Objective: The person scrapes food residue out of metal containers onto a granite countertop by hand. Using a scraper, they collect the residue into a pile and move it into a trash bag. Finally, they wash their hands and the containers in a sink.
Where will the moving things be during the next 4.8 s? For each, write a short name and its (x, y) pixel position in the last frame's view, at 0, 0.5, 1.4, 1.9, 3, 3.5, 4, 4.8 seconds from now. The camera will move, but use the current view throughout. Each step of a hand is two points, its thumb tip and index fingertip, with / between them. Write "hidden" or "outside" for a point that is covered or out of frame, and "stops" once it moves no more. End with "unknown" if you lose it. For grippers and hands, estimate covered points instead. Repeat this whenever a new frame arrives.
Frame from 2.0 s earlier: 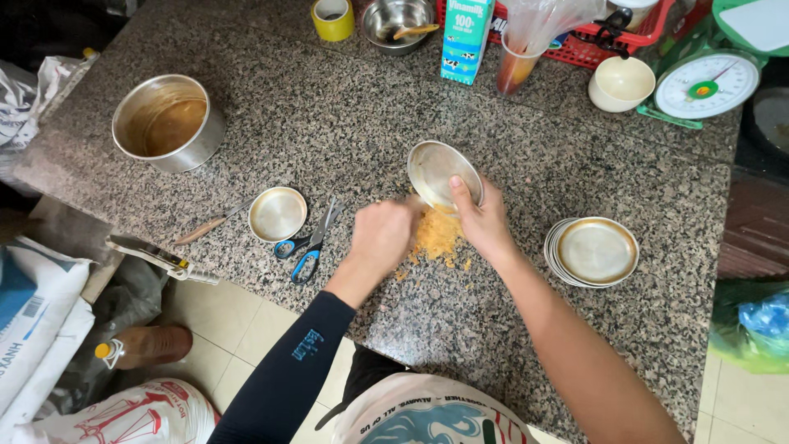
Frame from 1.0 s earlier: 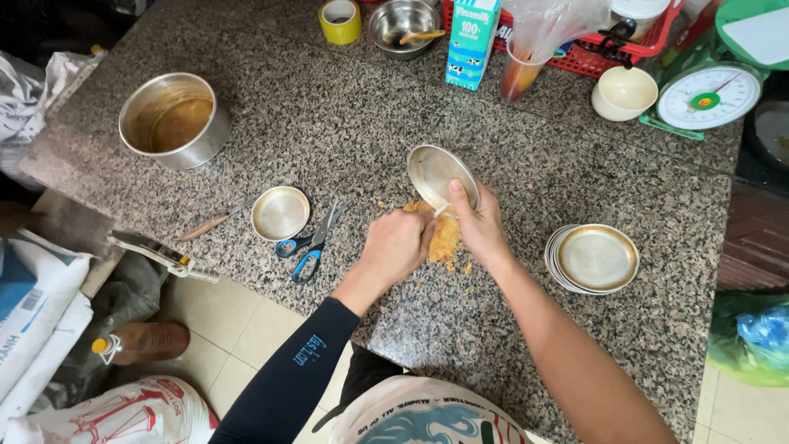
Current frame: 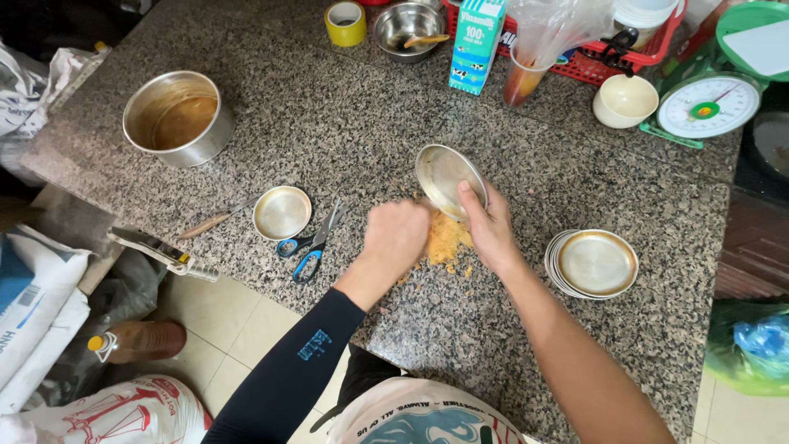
small round metal dish: (450, 181) (458, 174) (491, 178) (602, 261) stops
small round metal dish: (282, 212) (282, 212) (282, 212) (282, 212) (291, 214) (287, 186) (320, 156) (396, 166)
small white plastic spoon: hidden hidden (432, 174) (496, 206) (255, 212) (249, 175) (293, 169) (379, 196)
left hand: (425, 213)/(420, 217) (435, 223)/(429, 231) (429, 185)/(428, 187) (499, 214)/(492, 218) (262, 216)/(251, 221) (256, 176)/(257, 179) (282, 184)/(283, 186) (371, 206)/(374, 205)
right hand: (466, 186)/(455, 177) (481, 177)/(465, 165) (555, 173)/(501, 155) (649, 258)/(648, 253) (362, 194)/(362, 192) (310, 173)/(309, 173) (336, 158)/(338, 161) (414, 169)/(412, 158)

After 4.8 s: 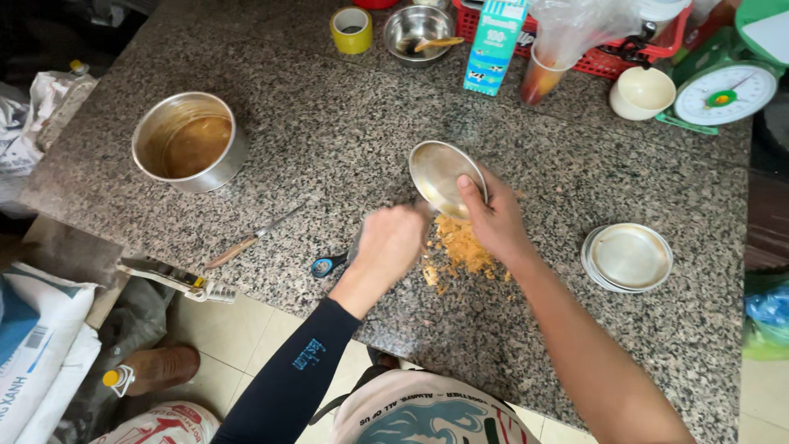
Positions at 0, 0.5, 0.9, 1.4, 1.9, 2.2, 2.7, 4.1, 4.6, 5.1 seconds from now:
small round metal dish: (448, 179) (481, 176) (518, 184) (522, 193) (527, 213) (534, 215) (644, 254) (629, 251) stops
small white plastic spoon: (423, 208) (443, 204) (468, 196) (483, 208) (460, 197) (480, 196) (524, 231) (451, 256) (346, 258) (237, 229)
left hand: (416, 220)/(418, 218) (437, 213)/(442, 207) (464, 221)/(468, 214) (475, 233)/(487, 227) (482, 201)/(472, 216) (499, 206)/(485, 219) (538, 244)/(522, 238) (446, 272)/(453, 277) (340, 269)/(338, 270) (240, 244)/(225, 235)
right hand: (465, 180)/(457, 167) (498, 176)/(491, 171) (536, 182)/(524, 175) (541, 191)/(530, 184) (586, 173)/(524, 180) (606, 179)/(537, 183) (681, 255)/(700, 247) (490, 249)/(504, 257) (456, 215)/(465, 209) (343, 257)/(376, 273)

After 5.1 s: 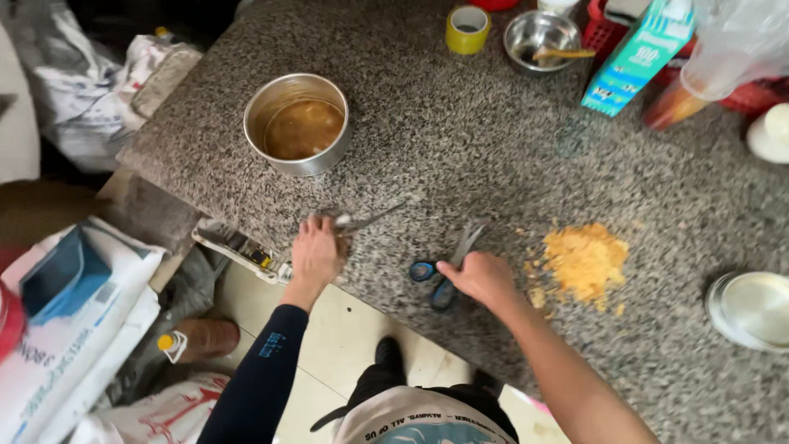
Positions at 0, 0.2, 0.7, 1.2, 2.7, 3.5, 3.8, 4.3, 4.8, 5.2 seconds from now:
small white plastic spoon: (341, 222) (345, 229) (339, 244) (377, 242) hidden (405, 386) (509, 430) hidden hidden hidden
blue-handled scissors: (449, 266) (427, 261) (417, 273) (438, 266) hidden hidden hidden hidden hidden hidden
thin wooden-handled knife: (351, 226) (354, 215) (352, 232) (378, 245) hidden hidden hidden hidden hidden hidden
left hand: (342, 238)/(329, 227) (342, 238)/(332, 231) (338, 254)/(336, 258) (380, 270)/(369, 270) (266, 234)/(269, 238) (391, 402)/(395, 396) (496, 439)/(498, 442) (565, 404)/(563, 408) outside outside
right hand: (442, 268)/(473, 289) (427, 267)/(450, 276) (413, 287)/(438, 267) (442, 273)/(449, 263) (230, 230)/(237, 207) outside/(525, 421) outside outside outside unknown

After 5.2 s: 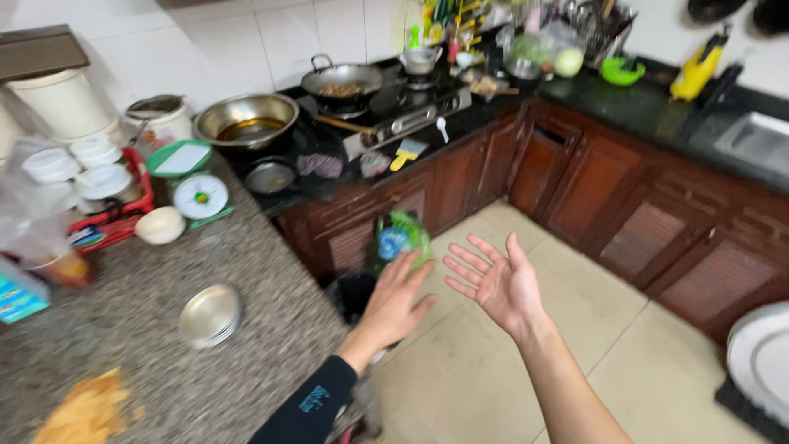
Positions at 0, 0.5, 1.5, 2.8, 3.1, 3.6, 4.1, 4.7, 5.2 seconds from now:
small round metal dish: (210, 313) (210, 313) (210, 313) (209, 314) (183, 250) stops
stack of metal dishes: (211, 317) (211, 317) (211, 317) (211, 317) (186, 253) stops
yellow-handled scraper: (407, 154) (407, 154) (382, 156) outside outside outside outside (80, 397) (229, 266)
pile of orange food crumbs: (84, 412) (84, 412) (84, 412) (84, 412) (84, 412) outside (142, 389) (212, 357) (331, 251)
left hand: (434, 297)/(430, 259) (394, 166)/(390, 153) (380, 163)/(368, 147) outside outside outside (52, 442)/outside (94, 386)/(98, 390) (238, 254)/(240, 261)
right hand: (515, 230)/(469, 231) (489, 123)/(465, 133) (425, 130)/(416, 143) (225, 326)/(227, 334) (181, 309)/(191, 307) outside (120, 368)/(124, 378) (184, 334)/(181, 345) (327, 235)/(326, 243)

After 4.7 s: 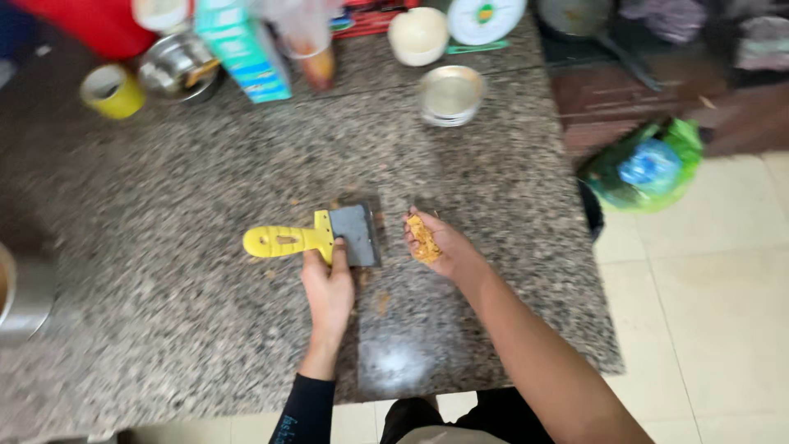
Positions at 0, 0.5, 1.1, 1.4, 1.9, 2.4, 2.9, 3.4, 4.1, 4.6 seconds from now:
yellow-handled scraper: (320, 237) (521, 162) (575, 128) (550, 145) (264, 262) (187, 265) (149, 221) (251, 169) (279, 108) (342, 210)
pile of orange food crumbs: (423, 238) (616, 191) (341, 256) (341, 256) (341, 256) (341, 256) (341, 256) (341, 256) (341, 256) (351, 260)
left hand: (339, 241)/(338, 242) (540, 166)/(531, 173) (593, 134)/(582, 140) (568, 146)/(560, 148) (283, 261)/(280, 257) (202, 267)/(193, 267) (164, 218)/(162, 217) (262, 193)/(253, 196) (285, 121)/(280, 112) (335, 232)/(341, 219)
right hand: (414, 208)/(407, 219) (620, 164)/(611, 174) (607, 179)/(597, 181) (598, 187)/(601, 182) (482, 166)/(476, 157) (397, 222)/(403, 198) (389, 215)/(395, 189) (387, 212)/(396, 188) (398, 207)/(407, 182) (406, 207)/(401, 193)

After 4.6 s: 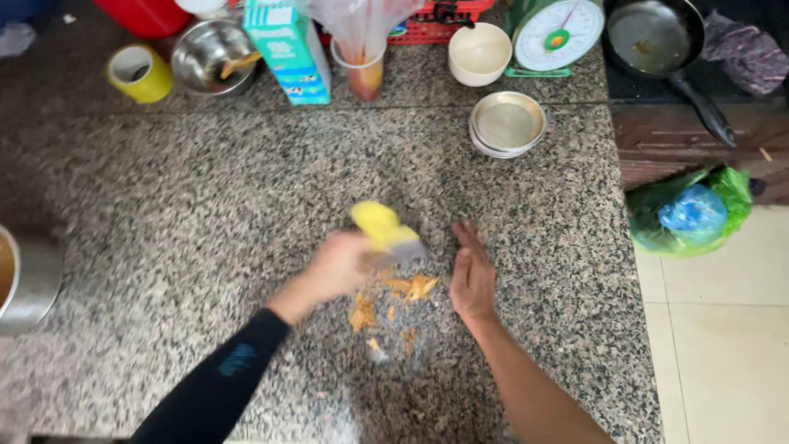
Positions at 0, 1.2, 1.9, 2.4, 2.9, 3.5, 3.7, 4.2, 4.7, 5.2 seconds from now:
yellow-handled scraper: (390, 236) (424, 288) (256, 336) (121, 383) (428, 273) (433, 272) (324, 326) (476, 316) (680, 241) (653, 224)
pile of orange food crumbs: (394, 294) (459, 306) stops
left hand: (379, 260)/(388, 246) (434, 312)/(425, 313) (282, 347)/(282, 350) (143, 372)/(131, 369) (418, 299)/(412, 285) (429, 303)/(423, 296) (343, 333)/(340, 331) (496, 315)/(490, 315) (703, 252)/(683, 252) (676, 223)/(650, 226)
right hand: (465, 246)/(455, 225) (461, 272)/(444, 254) (477, 268)/(458, 249) (476, 263)/(462, 243) (480, 267)/(467, 243) (486, 252)/(467, 239) (476, 268)/(456, 251) (520, 289)/(498, 271) (741, 239)/(708, 217) (673, 218)/(655, 204)

